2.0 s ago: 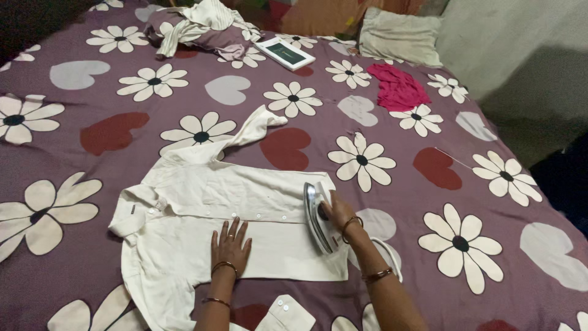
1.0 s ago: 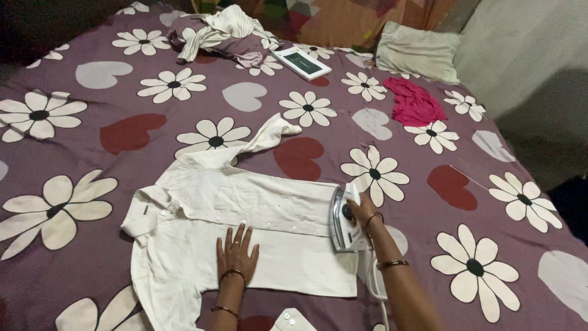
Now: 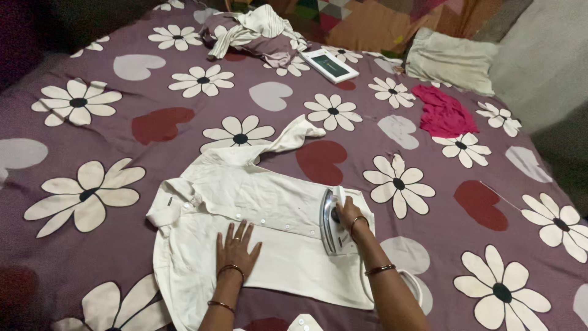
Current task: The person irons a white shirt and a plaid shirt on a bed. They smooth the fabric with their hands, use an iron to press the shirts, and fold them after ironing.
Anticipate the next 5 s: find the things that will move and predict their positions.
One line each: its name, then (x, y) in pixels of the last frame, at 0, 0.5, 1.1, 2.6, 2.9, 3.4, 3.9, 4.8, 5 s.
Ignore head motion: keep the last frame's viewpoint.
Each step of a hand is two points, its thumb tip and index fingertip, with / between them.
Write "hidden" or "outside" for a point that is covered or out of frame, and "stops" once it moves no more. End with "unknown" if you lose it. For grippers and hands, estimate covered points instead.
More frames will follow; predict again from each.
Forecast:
white and silver clothes iron: (334, 222) (338, 214) (303, 212) (277, 200) (258, 213) (253, 199) (223, 186) (213, 189) (206, 186)
left hand: (260, 244)/(250, 223) (247, 242)/(237, 220) (246, 241)/(235, 221) (212, 247)/(203, 227) (212, 245)/(202, 225) (210, 248)/(199, 227) (208, 246)/(198, 228) (203, 242)/(194, 223) (204, 244)/(195, 222)
right hand: (337, 204)/(345, 202) (339, 194)/(343, 202) (305, 191)/(313, 192) (276, 179)/(279, 181) (255, 196)/(260, 196) (250, 180)/(257, 177) (221, 184)/(222, 167) (203, 172)/(213, 168) (197, 170)/(209, 164)

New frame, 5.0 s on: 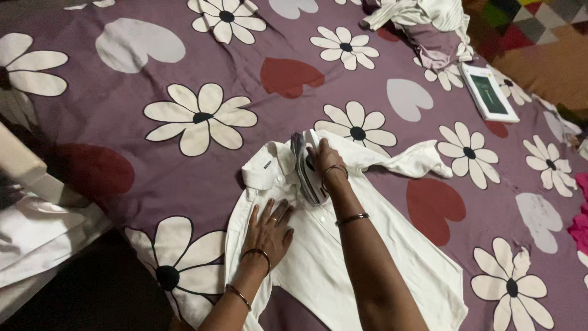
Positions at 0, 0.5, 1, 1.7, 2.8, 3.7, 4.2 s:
white and silver clothes iron: (309, 168) (315, 196) (316, 209) (368, 261) (455, 313) outside outside
left hand: (291, 230)/(292, 204) (292, 231)/(289, 205) (293, 232)/(289, 207) (296, 233)/(291, 209) (297, 238)/(297, 214) (292, 240)/(292, 216) (293, 242)/(291, 217)
right hand: (309, 149)/(321, 149) (313, 176)/(325, 174) (313, 186)/(326, 183) (375, 238)/(381, 238) (463, 290)/(467, 289) outside outside

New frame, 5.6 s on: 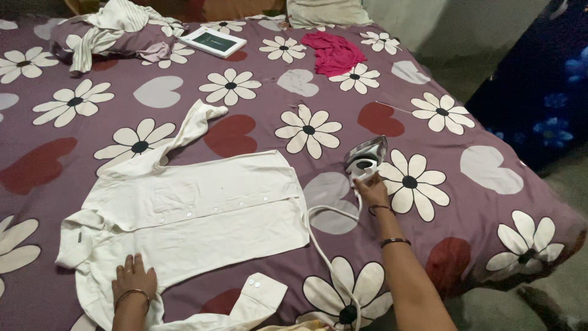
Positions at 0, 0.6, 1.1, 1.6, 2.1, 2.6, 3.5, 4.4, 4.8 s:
white and silver clothes iron: (366, 160) (358, 166) (362, 173) (362, 173) (362, 173) (362, 173) (362, 173) (374, 149) (364, 166)
white long-sleeved button-up shirt: (188, 214) (188, 214) (209, 203) (209, 212) (202, 213) (201, 214) (189, 215) stops
left hand: (151, 268)/(136, 252) (146, 263)/(133, 248) (121, 266)/(137, 254) (129, 259)/(128, 255) (126, 269)/(125, 264) (127, 266)/(127, 263) (168, 253)/(163, 243) (200, 246)/(186, 227) (190, 261)/(168, 247)
right hand: (355, 181)/(364, 175) (365, 178)/(365, 175) (269, 299)/(259, 288) (287, 212)/(291, 196) (300, 228)/(282, 217) (293, 197)/(296, 195) (267, 218)/(266, 201) (362, 167)/(372, 168) (372, 156)/(380, 154)

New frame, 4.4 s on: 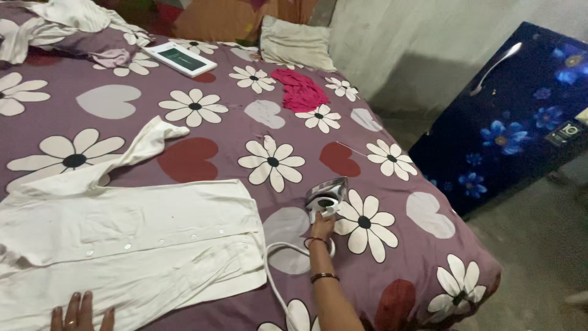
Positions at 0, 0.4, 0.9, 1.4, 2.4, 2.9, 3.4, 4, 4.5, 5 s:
white and silver clothes iron: (326, 199) (315, 218) (149, 309) (147, 310) outside outside outside outside outside outside
left hand: (119, 301)/(104, 278) (102, 322)/(76, 303) outside/(35, 315) outside/(8, 326) outside/(14, 323) outside outside outside outside (83, 313)/(67, 294)
right hand: (316, 211)/(325, 213) (325, 203)/(334, 201) (195, 270)/(202, 253) (183, 268)/(193, 256) (110, 315)/(129, 294) (171, 298)/(185, 280) (109, 316)/(126, 291) outside/(37, 330) (124, 295)/(140, 286) (156, 280)/(170, 270)

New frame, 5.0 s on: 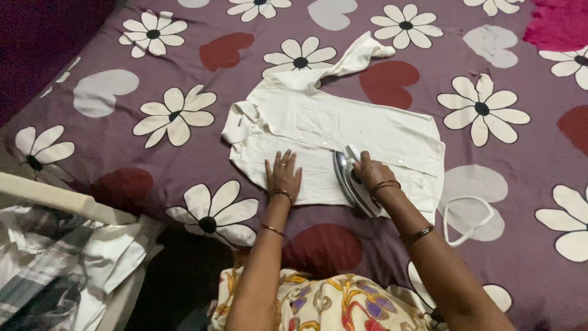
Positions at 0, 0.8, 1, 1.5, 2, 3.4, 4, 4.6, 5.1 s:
white and silver clothes iron: (356, 182) (378, 188) (388, 192) (394, 199) (398, 202) (520, 159) (523, 169) (518, 180) (518, 180)
left hand: (300, 170)/(293, 153) (311, 179)/(303, 159) (308, 179)/(300, 159) (305, 178)/(298, 159) (303, 179)/(296, 160) (301, 180)/(295, 160) (303, 178)/(296, 159) (303, 171)/(296, 152) (302, 150)/(296, 131)
right hand: (354, 165)/(364, 162) (376, 167)/(388, 165) (385, 170)/(396, 168) (396, 179)/(408, 177) (400, 182)/(410, 178) (484, 169)/(495, 162) (489, 176)/(508, 172) (560, 218)/(565, 215) (377, 151)/(379, 144)

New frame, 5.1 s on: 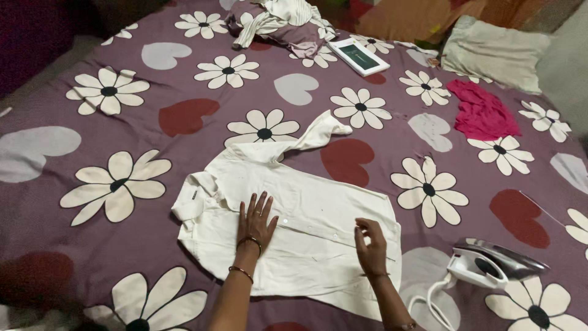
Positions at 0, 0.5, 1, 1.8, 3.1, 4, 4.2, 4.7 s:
left hand: (276, 218)/(270, 197) (273, 208)/(264, 187) (269, 211)/(260, 191) (277, 209)/(260, 195) (272, 210)/(256, 205) (267, 206)/(250, 203) (261, 205)/(247, 197) (257, 200)/(253, 182)
right hand: (357, 228)/(358, 220) (304, 142)/(303, 131) (315, 124)/(316, 120) (311, 240)/(305, 225) (382, 249)/(382, 247) (398, 218)/(396, 217) (402, 210)/(406, 205) (384, 208)/(392, 208)

